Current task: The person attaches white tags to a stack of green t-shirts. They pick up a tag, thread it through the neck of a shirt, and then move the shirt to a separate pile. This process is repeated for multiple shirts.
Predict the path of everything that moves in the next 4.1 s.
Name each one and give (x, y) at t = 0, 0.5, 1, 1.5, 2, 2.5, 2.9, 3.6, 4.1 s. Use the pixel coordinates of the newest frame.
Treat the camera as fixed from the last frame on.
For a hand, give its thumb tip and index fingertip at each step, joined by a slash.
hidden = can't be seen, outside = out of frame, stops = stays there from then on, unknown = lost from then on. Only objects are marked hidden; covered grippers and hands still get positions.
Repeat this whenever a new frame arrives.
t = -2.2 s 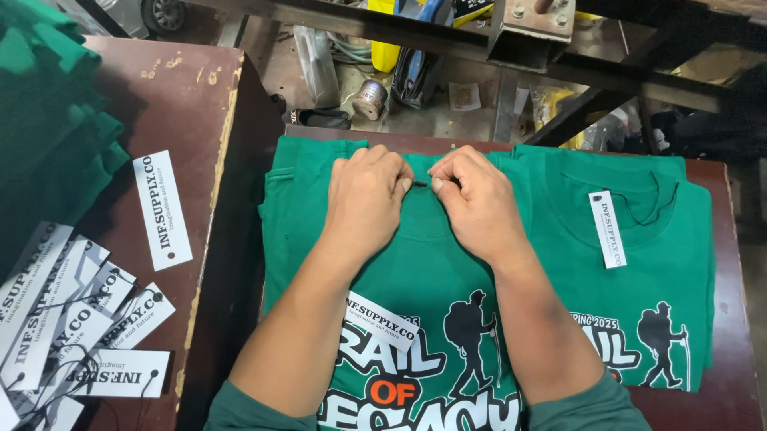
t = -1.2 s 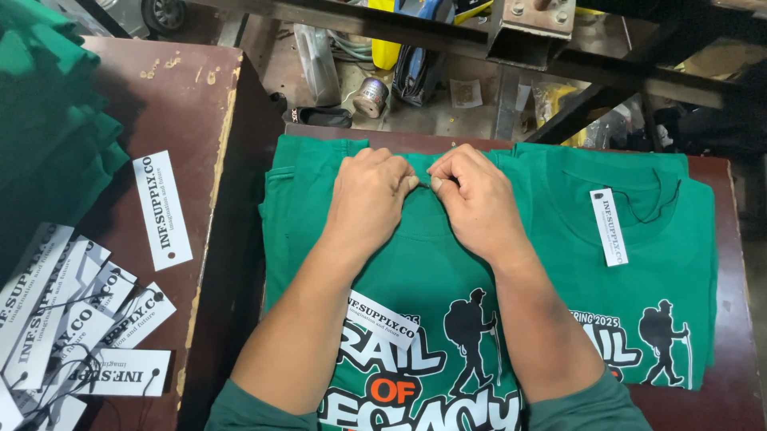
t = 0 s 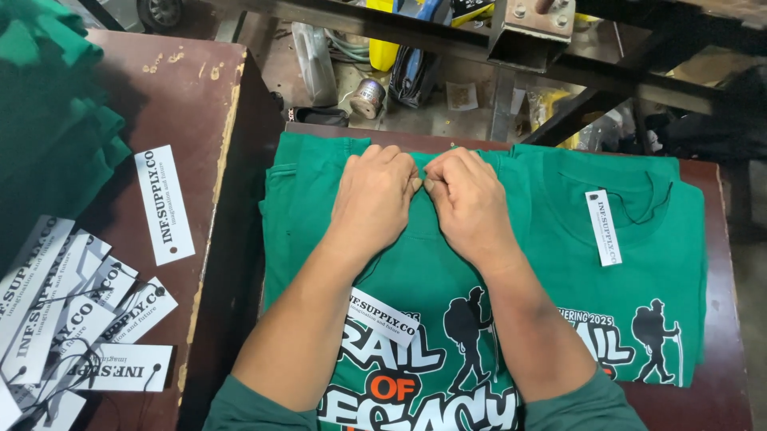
green printed t-shirt: (401, 296) (401, 296) (401, 296) (401, 296) (411, 292) (403, 278) (398, 320) (393, 293) (395, 294)
white tag with black string: (383, 316) (385, 316) (384, 316) (382, 303) (385, 237) (395, 181) (402, 196) (405, 207) (406, 207)
left hand: (413, 180)/(404, 189) (412, 178)/(403, 188) (412, 179)/(405, 188) (403, 160)/(413, 153) (422, 120)/(425, 108) (408, 168)/(403, 158) (494, 373)/(496, 339) outside/(517, 350) (495, 401)/(516, 353)
right hand: (427, 178)/(435, 187) (427, 181)/(432, 184) (424, 180)/(430, 183) (453, 164)/(455, 179) (526, 184)/(519, 184) (563, 264)/(554, 266) (542, 287)/(536, 287) (541, 358)/(538, 359) (546, 357)/(541, 355)

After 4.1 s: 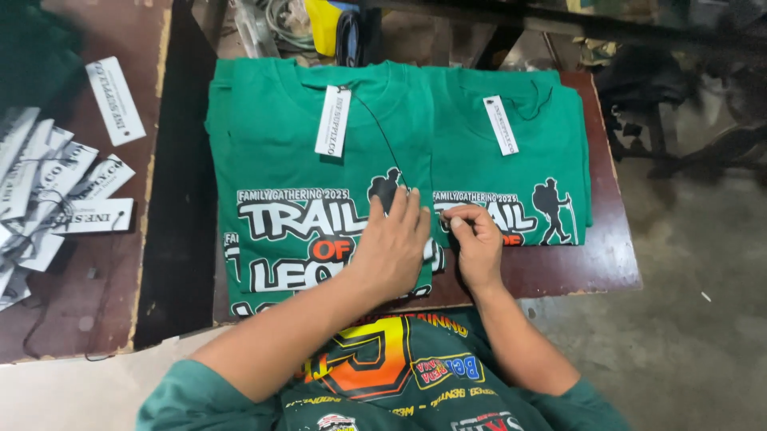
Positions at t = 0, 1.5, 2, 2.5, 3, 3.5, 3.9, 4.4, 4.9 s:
green printed t-shirt: (328, 184) (339, 173) (512, 153) (522, 153) (510, 158) (511, 160) (509, 156) (406, 150) (406, 150)
white tag with black string: (333, 121) (329, 114) (482, 103) (488, 100) (483, 107) (487, 111) stops
left hand: (415, 250)/(426, 209) (324, 277)/(338, 230) (516, 217)/(527, 198) (498, 229)/(514, 209) (497, 230)/(516, 211) (514, 265)/(519, 217) (493, 269)/(507, 220) (180, 206)/(98, 160) (3, 189)/outside
right hand: (454, 216)/(451, 216) (397, 158)/(391, 123) (553, 152)/(552, 124) (561, 151)/(571, 114) (566, 136)/(578, 105) (580, 131)/(594, 107) (541, 152)/(563, 122) (318, 130)/(302, 92) (44, 165)/(2, 143)

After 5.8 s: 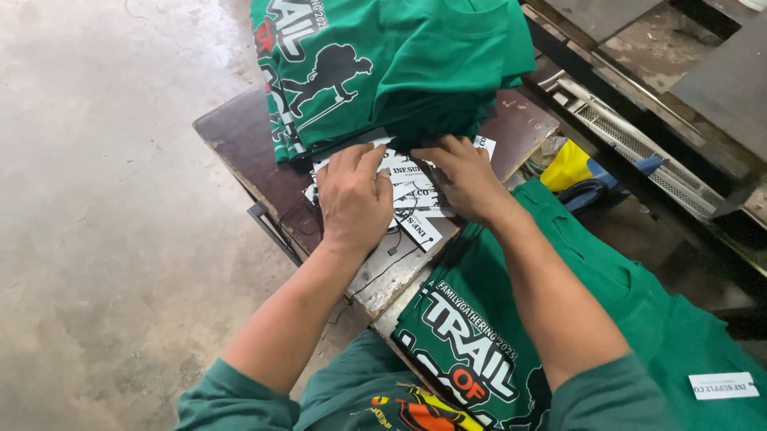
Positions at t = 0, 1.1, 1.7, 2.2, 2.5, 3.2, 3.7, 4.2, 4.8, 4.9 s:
white tag with black string: (407, 169) (413, 177) (427, 174) (438, 181) (446, 169) (476, 67) (535, 70) (451, 58) (508, 105) (509, 104)
left hand: (379, 175)/(382, 151) (387, 176)/(381, 158) (376, 171)/(376, 147) (412, 191)/(413, 146) (404, 160)/(411, 155) (456, 108)/(460, 131) (512, 111)/(468, 148) (436, 102)/(447, 113) (437, 146)/(437, 134) (437, 149)/(437, 135)
right hand: (436, 174)/(417, 154) (424, 196)/(424, 169) (444, 173)/(447, 174) (453, 174)/(459, 184) (477, 152)/(448, 168) (518, 184)/(497, 177) (464, 167)/(459, 168) (474, 157)/(471, 138) (481, 117)/(480, 113) (482, 114)/(481, 112)

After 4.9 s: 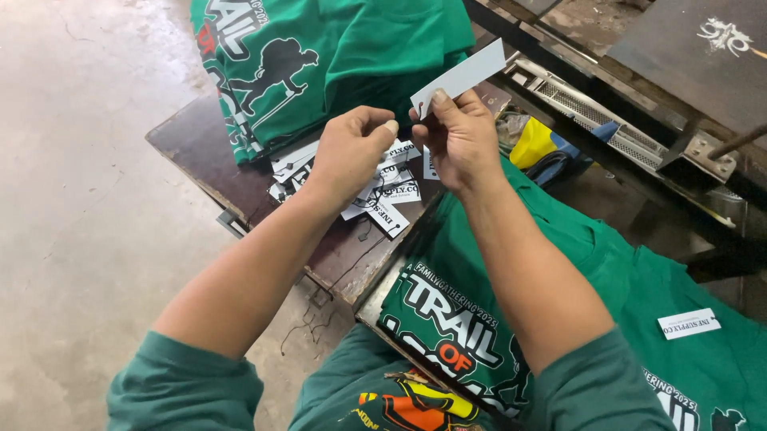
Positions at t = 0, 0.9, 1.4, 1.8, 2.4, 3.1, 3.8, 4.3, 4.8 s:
white tag with black string: (458, 79) (604, 118) (556, 197) (552, 206) (568, 213) (485, 216) (475, 208) (467, 207) (479, 200)
left hand: (394, 129)/(393, 117) (500, 170)/(524, 118) (528, 212)/(532, 214) (531, 215)/(537, 217) (548, 235)/(549, 241) (497, 289)/(472, 241) (556, 200)/(555, 199) (543, 200)/(540, 200) (550, 211)/(544, 211)
right hand: (435, 92)/(433, 90) (577, 131)/(573, 132) (556, 214)/(547, 220) (527, 254)/(533, 229) (536, 275)/(535, 225) (589, 284)/(581, 270) (587, 211)/(586, 203) (558, 226)/(566, 219) (585, 207)/(591, 205)

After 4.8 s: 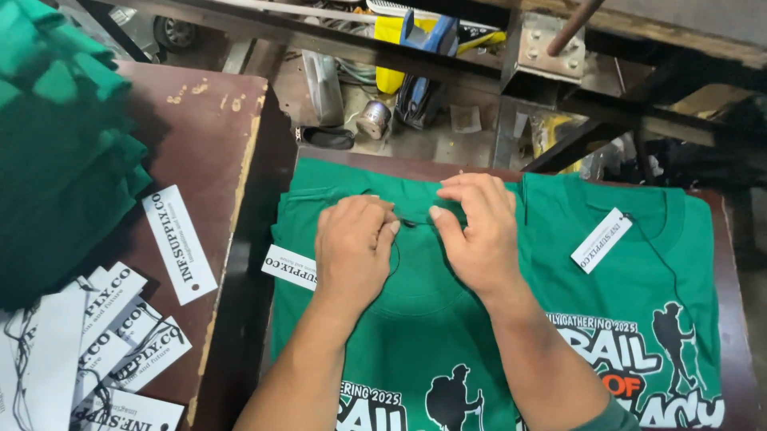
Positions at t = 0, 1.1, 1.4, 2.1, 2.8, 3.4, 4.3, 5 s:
right hand: (434, 205)/(440, 198) (415, 218)/(418, 220) (408, 218)/(415, 227) (419, 224)/(424, 220) (419, 222)/(419, 228) stops

